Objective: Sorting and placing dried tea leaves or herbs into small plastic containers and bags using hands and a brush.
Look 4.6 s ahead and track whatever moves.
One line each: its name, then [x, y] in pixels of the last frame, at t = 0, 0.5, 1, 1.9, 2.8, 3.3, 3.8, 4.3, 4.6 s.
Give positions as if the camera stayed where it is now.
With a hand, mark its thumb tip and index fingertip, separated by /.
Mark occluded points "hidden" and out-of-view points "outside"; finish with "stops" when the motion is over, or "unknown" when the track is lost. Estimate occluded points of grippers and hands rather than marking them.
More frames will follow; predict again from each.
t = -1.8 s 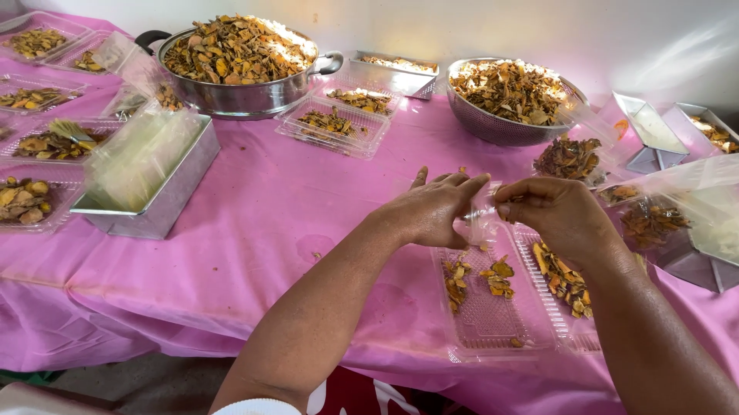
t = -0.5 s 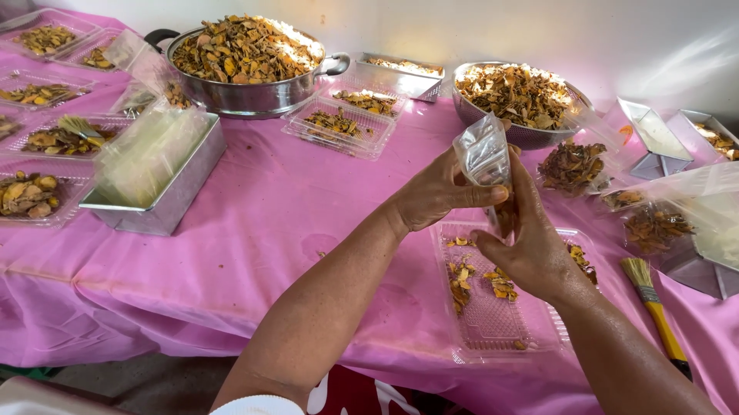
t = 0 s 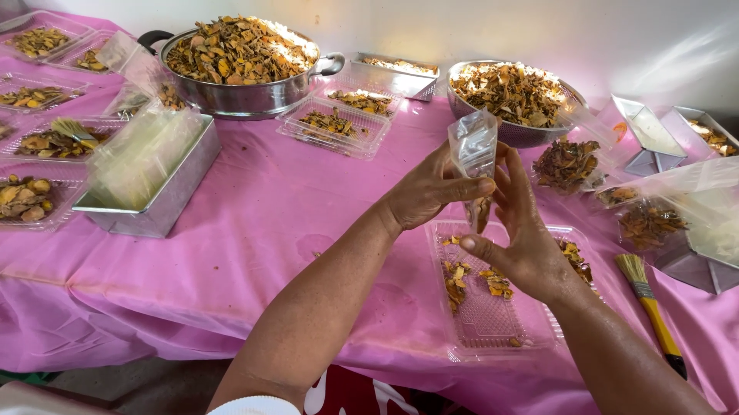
small clear zip bag: [475, 159] [481, 160] [458, 172] [463, 199] [475, 157] [450, 138] [462, 151] [473, 167] [480, 187]
left hand: [489, 184]/[501, 129] [494, 193]/[502, 133] [444, 208]/[458, 136] [450, 234]/[468, 158] [492, 204]/[476, 115] [484, 166]/[442, 97] [488, 186]/[457, 106] [479, 202]/[470, 120] [479, 226]/[478, 141]
right hand: [464, 238]/[514, 144] [462, 236]/[512, 151] [459, 292]/[442, 251] [500, 223]/[502, 210] [546, 171]/[539, 158] [481, 254]/[452, 239] [466, 246]/[468, 237] [493, 221]/[488, 211] [509, 183]/[513, 162]

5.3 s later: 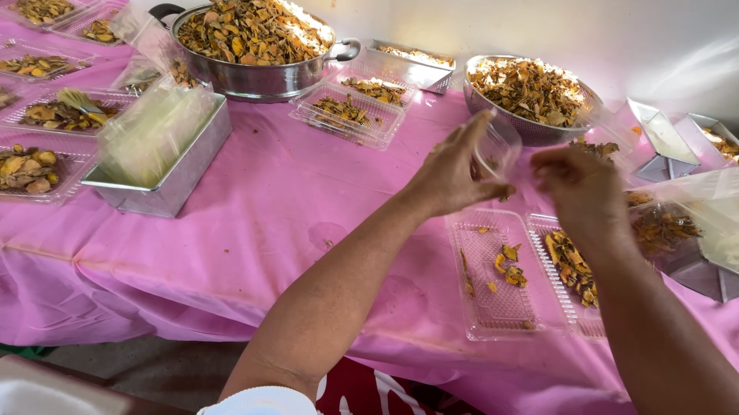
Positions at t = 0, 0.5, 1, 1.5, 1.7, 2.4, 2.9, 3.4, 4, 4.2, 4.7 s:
small clear zip bag: [495, 152] [484, 143] [487, 150] [491, 154] [494, 165] [495, 178] [479, 141] [479, 139] [479, 144] [480, 145] [500, 179]
small portion of dried herb slices: [508, 265] [508, 265] [509, 263] [518, 266] [522, 267] [506, 172] [476, 183] [484, 143] [477, 149] [479, 150] [508, 180]
left hand: [518, 198]/[493, 109] [508, 179]/[476, 95] [507, 186]/[479, 103] [500, 192]/[484, 108] [490, 200]/[490, 115] [489, 213]/[493, 137] [518, 167]/[478, 100] [507, 169]/[467, 96] [503, 176]/[470, 100] [503, 178]/[471, 101] [507, 223]/[508, 137]
right hand: [538, 183]/[530, 162] [488, 234]/[480, 230] [514, 276]/[492, 246] [508, 267]/[490, 261] [506, 254]/[502, 256] [506, 172]/[501, 153] [560, 161]/[561, 137] [526, 247]/[518, 244] [525, 271]/[521, 267] [528, 272]/[526, 271] [537, 161]/[538, 153]

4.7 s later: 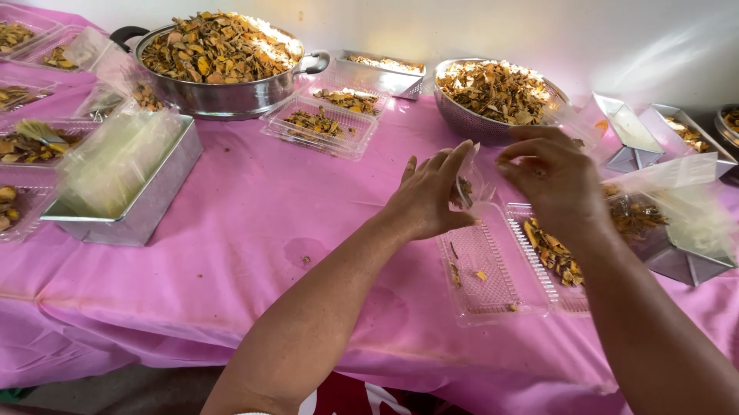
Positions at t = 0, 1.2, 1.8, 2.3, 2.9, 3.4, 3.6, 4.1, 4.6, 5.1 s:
small clear zip bag: [468, 184] [441, 147] [463, 182] [470, 187] [460, 171] [467, 179] [463, 176] [460, 167] [464, 171] [469, 181]
small portion of dried herb slices: [462, 191] [436, 155] [457, 187] [463, 192] [455, 179] [461, 183] [458, 180] [453, 176] [457, 178] [464, 186]
left hand: [478, 227]/[471, 143] [475, 177]/[427, 108] [474, 220]/[463, 138] [475, 224]/[467, 145] [475, 206]/[457, 128] [477, 217]/[461, 136] [481, 211]/[460, 133] [479, 205]/[455, 126] [483, 209]/[459, 129] [483, 219]/[465, 138]
right hand: [499, 166]/[499, 158] [453, 274]/[453, 270] [522, 162]/[533, 146] [489, 165]/[475, 157] [484, 277]/[479, 270] [485, 153]/[483, 140] [514, 160]/[511, 142] [457, 281]/[458, 281] [510, 199]/[506, 192] [521, 202]/[513, 192]

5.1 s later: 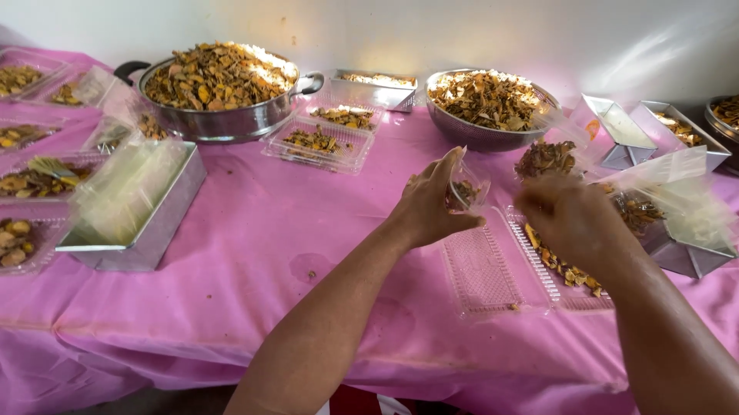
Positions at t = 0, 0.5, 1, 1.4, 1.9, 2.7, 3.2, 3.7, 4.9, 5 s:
small clear zip bag: [466, 189] [463, 187] [462, 186] [465, 190] [461, 174] [472, 207] [472, 209] [473, 211] [511, 174] [508, 182]
small portion of dried herb slices: [462, 195] [457, 193] [457, 192] [460, 194] [455, 188] [466, 216] [467, 218] [469, 221] [499, 193] [496, 201]
left hand: [483, 225]/[460, 148] [479, 221]/[456, 144] [478, 219]/[454, 141] [478, 226]/[459, 147] [493, 207]/[457, 136] [471, 183]/[480, 179] [475, 185]/[486, 179] [477, 186]/[485, 178] [468, 188]/[470, 174] [470, 198]/[469, 167]
right hand: [519, 207]/[510, 197] [521, 301]/[505, 300] [522, 291]/[515, 295] [480, 170]/[481, 160] [479, 176]/[473, 172] [492, 214]/[501, 226] [494, 212]/[505, 228] [516, 225]/[532, 224] [547, 172]/[553, 170] [537, 187]/[541, 183]

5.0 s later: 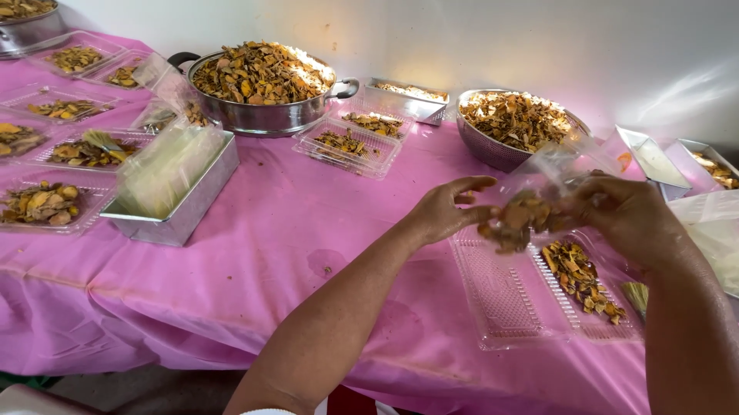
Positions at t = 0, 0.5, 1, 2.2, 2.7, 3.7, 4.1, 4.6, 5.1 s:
small clear zip bag: [533, 202] [545, 198] [523, 203] [536, 228] [529, 236] [522, 220] [524, 228] [529, 228] [532, 228]
small portion of dried herb slices: [520, 220] [539, 213] [517, 215] [530, 244] [524, 250] [515, 234] [519, 239] [525, 239] [527, 241]
left hand: [494, 212]/[496, 183] [506, 186]/[512, 182] [511, 182]/[507, 175] [536, 199]/[532, 192] [531, 207]/[531, 197] [526, 190]/[529, 182] [534, 211]/[534, 201] [533, 204]/[533, 198] [526, 187]/[537, 186]
right hand: [563, 210]/[568, 207] [576, 186]/[567, 197] [547, 195]/[537, 203] [554, 198]/[552, 198] [543, 209]/[553, 206] [558, 203]/[555, 191] [536, 212]/[546, 204] [548, 206]/[552, 199] [560, 202]/[553, 192]

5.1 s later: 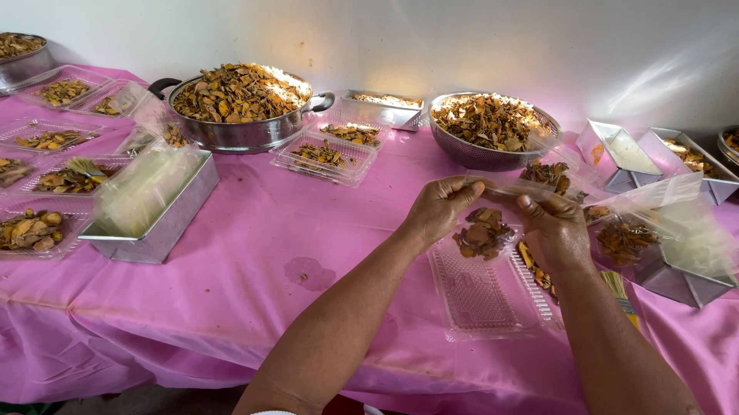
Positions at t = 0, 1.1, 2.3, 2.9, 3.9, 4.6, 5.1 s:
small clear zip bag: [487, 221] [598, 199] [598, 215] stops
open clear clamshell container: [515, 279] [515, 279] [515, 279] [515, 279] [515, 279] [494, 273] [462, 295]
small portion of dried herb slices: [484, 234] [593, 206] [595, 221] stops
left hand: [482, 183]/[494, 181] [543, 286]/[574, 274] [621, 382]/[638, 369] outside/[666, 407] [619, 253]/[606, 252] [436, 227]/[442, 207] [391, 226]/[393, 211]
right hand: [513, 194]/[506, 186] [624, 182]/[625, 168] [518, 157]/[520, 141] [520, 158]/[515, 146] [523, 163]/[526, 147] [483, 288]/[465, 259] [476, 307]/[431, 289]

